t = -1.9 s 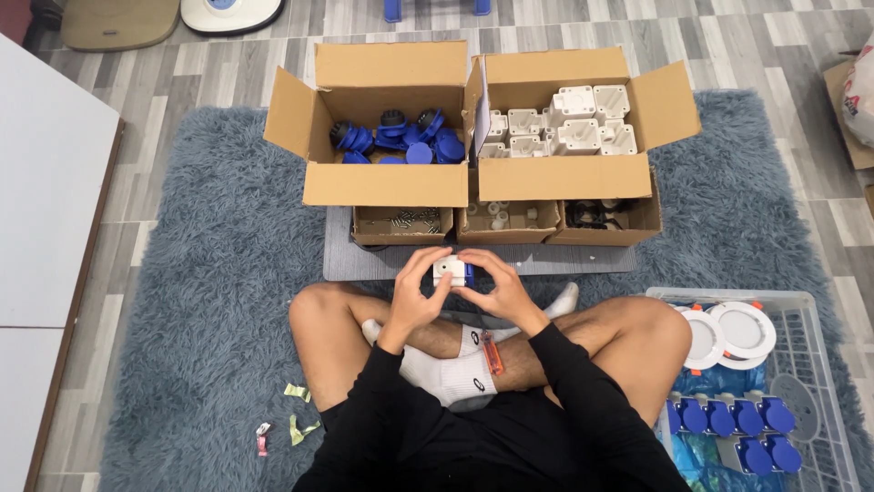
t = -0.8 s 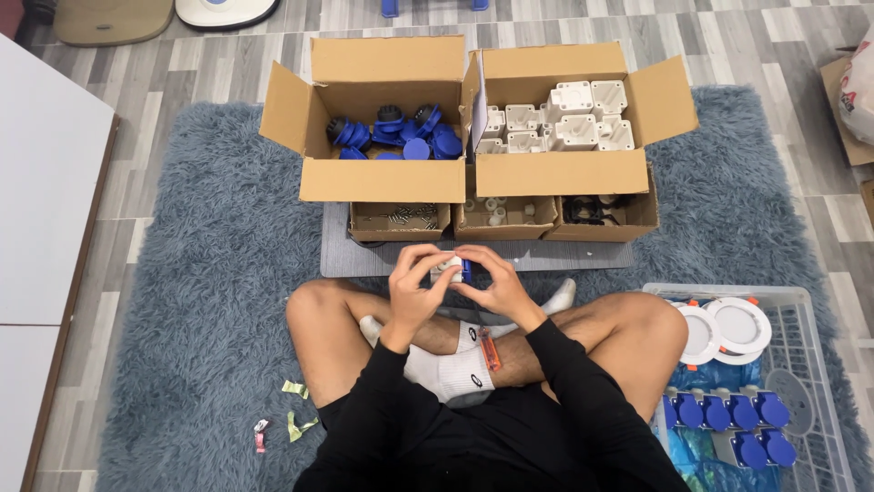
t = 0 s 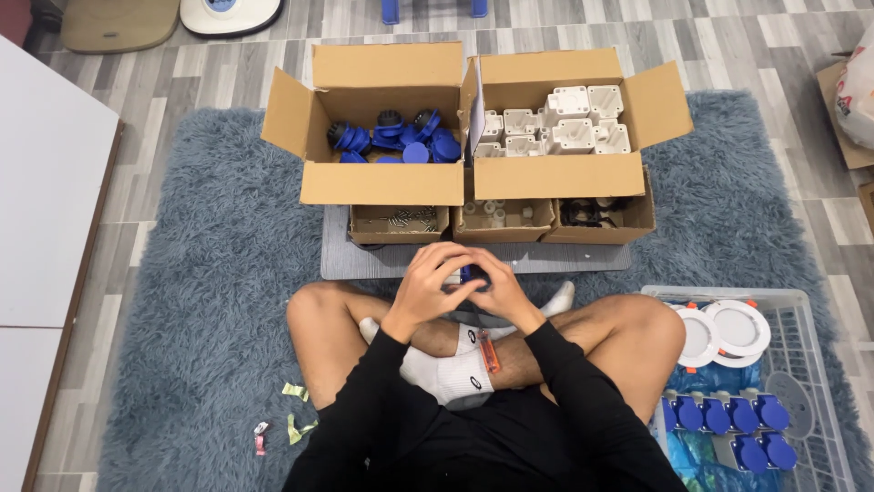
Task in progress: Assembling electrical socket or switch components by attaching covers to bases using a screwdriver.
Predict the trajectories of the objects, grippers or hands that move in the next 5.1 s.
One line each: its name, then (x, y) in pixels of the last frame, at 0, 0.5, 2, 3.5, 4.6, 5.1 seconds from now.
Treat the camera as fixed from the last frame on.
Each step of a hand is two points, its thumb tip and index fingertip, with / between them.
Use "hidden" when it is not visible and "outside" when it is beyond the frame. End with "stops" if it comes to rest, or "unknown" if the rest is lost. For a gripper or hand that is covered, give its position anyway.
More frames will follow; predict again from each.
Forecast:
orange-handled screwdriver: (489, 353) (489, 353) (483, 350) (543, 298) stops
left hand: (480, 277)/(473, 260) (466, 277)/(464, 262) (467, 279)/(460, 263) (460, 287)/(460, 265) (456, 287)/(458, 259) (450, 290)/(457, 256)
right hand: (453, 289)/(459, 260) (487, 292)/(492, 261) (464, 380)/(469, 347) (601, 306)/(590, 299) (571, 298)/(553, 298) (561, 308)/(559, 293)

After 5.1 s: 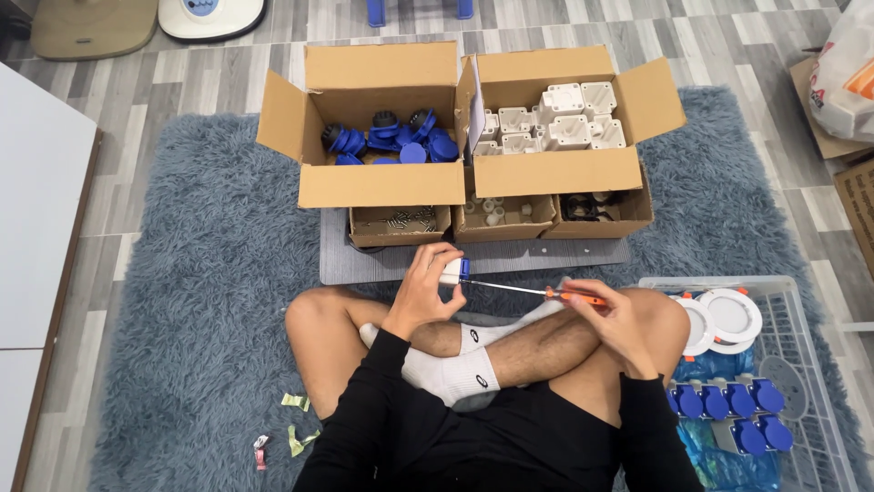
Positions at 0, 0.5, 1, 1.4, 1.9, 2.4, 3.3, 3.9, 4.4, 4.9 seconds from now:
right hand: (566, 300)/(562, 286) (569, 297)/(570, 279) (573, 294)/(575, 277) (575, 285)/(570, 279) (577, 284)/(567, 279) (575, 285)/(564, 282) (568, 288)/(565, 277) (569, 292)/(570, 277) (572, 284)/(573, 273) (581, 279)/(569, 277)

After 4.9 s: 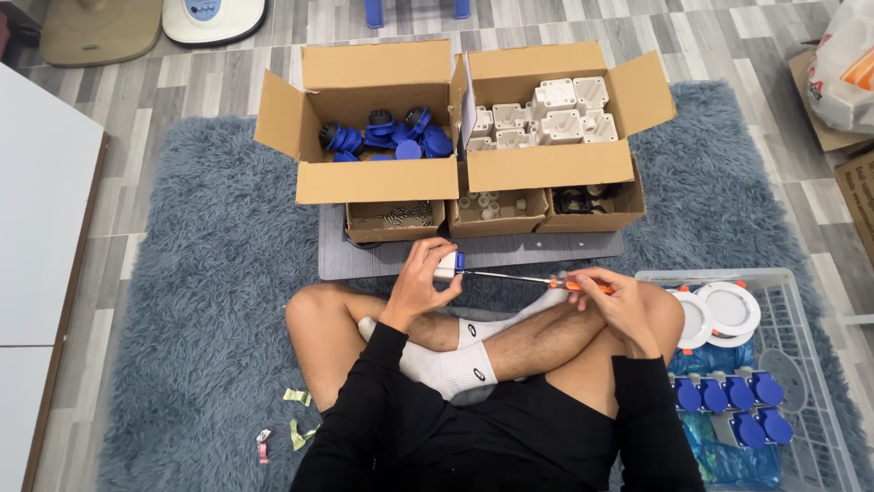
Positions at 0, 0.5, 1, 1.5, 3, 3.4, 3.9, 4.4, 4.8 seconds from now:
left hand: (460, 276)/(455, 246) (463, 267)/(467, 256) (463, 263)/(469, 257) (462, 259)/(468, 254) (461, 275)/(453, 241) (446, 279)/(454, 248) (465, 286)/(458, 272) stops

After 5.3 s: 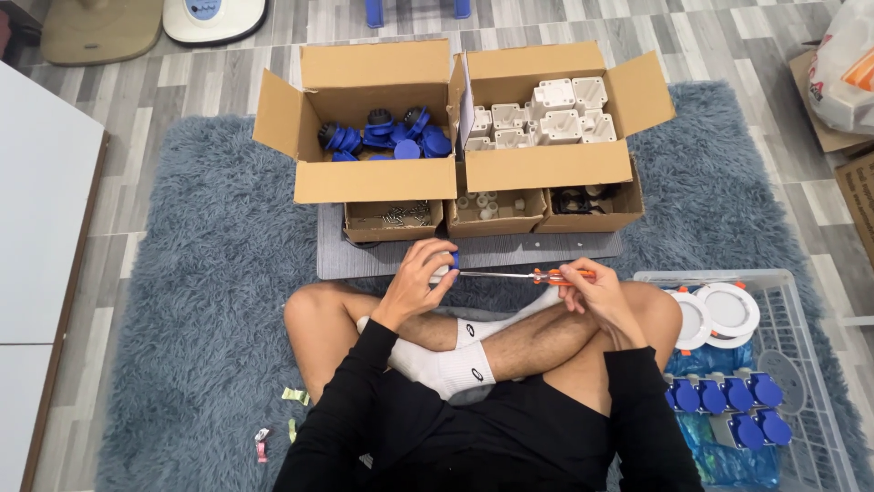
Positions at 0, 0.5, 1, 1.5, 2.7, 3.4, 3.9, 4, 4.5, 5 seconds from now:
right hand: (565, 266)/(562, 276) (570, 268)/(556, 272) (566, 270)/(555, 271) (564, 266)/(554, 271) (558, 276)/(557, 266) (558, 280)/(554, 264) (566, 283)/(567, 270) (567, 287)/(568, 272) (569, 276)/(562, 273) (562, 287)/(561, 270)

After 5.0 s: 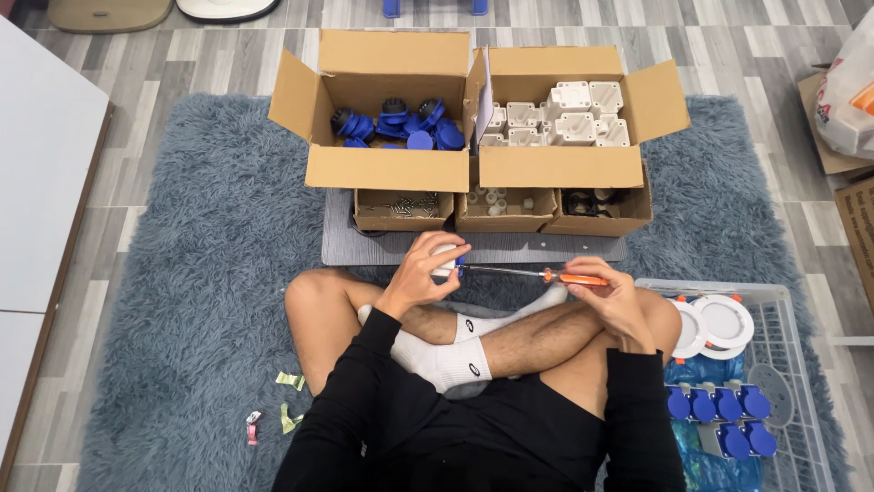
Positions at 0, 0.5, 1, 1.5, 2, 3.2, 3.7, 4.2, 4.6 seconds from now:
left hand: (456, 270)/(468, 248) (457, 269)/(469, 248) (468, 268)/(471, 247) (473, 257)/(472, 249) (416, 201)/(399, 199) (469, 273)/(461, 260) (464, 266)/(461, 258) stops
right hand: (566, 285)/(567, 268) (569, 280)/(565, 271) (569, 284)/(569, 274) (581, 280)/(581, 272) (585, 277)/(584, 268) (592, 268)/(582, 262) (588, 268)/(580, 264) (578, 272)/(571, 271) (573, 273)/(568, 266)

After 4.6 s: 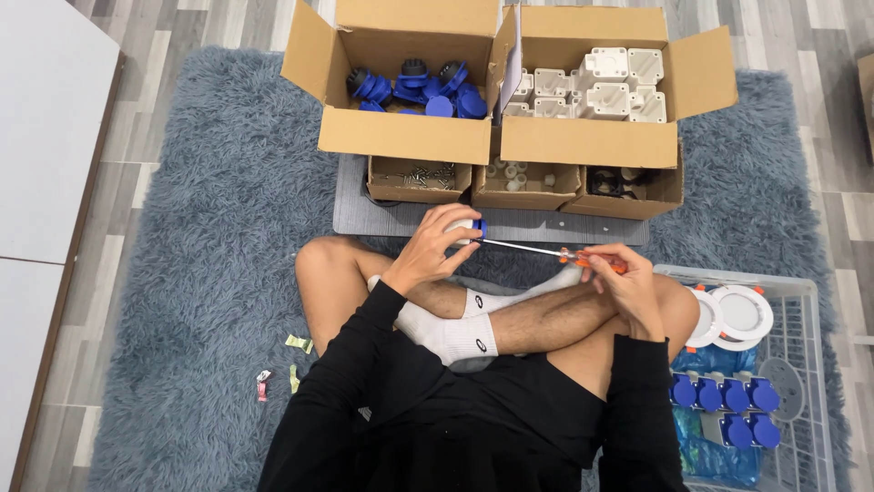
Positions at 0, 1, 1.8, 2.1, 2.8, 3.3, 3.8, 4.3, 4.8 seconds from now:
left hand: (477, 243)/(479, 236) (478, 243)/(479, 237) (468, 245)/(478, 236) (466, 244)/(478, 236) (467, 244)/(476, 237) (474, 242)/(476, 235) (483, 235)/(492, 230) (441, 195)/(445, 194) (475, 239)/(475, 209)
right hand: (591, 256)/(587, 249) (594, 252)/(588, 244) (598, 242)/(578, 243) (585, 253)/(586, 239) (579, 249)/(573, 240) (597, 253)/(588, 252) (609, 255)/(596, 256) (612, 253)/(601, 251) (616, 257)/(606, 246)

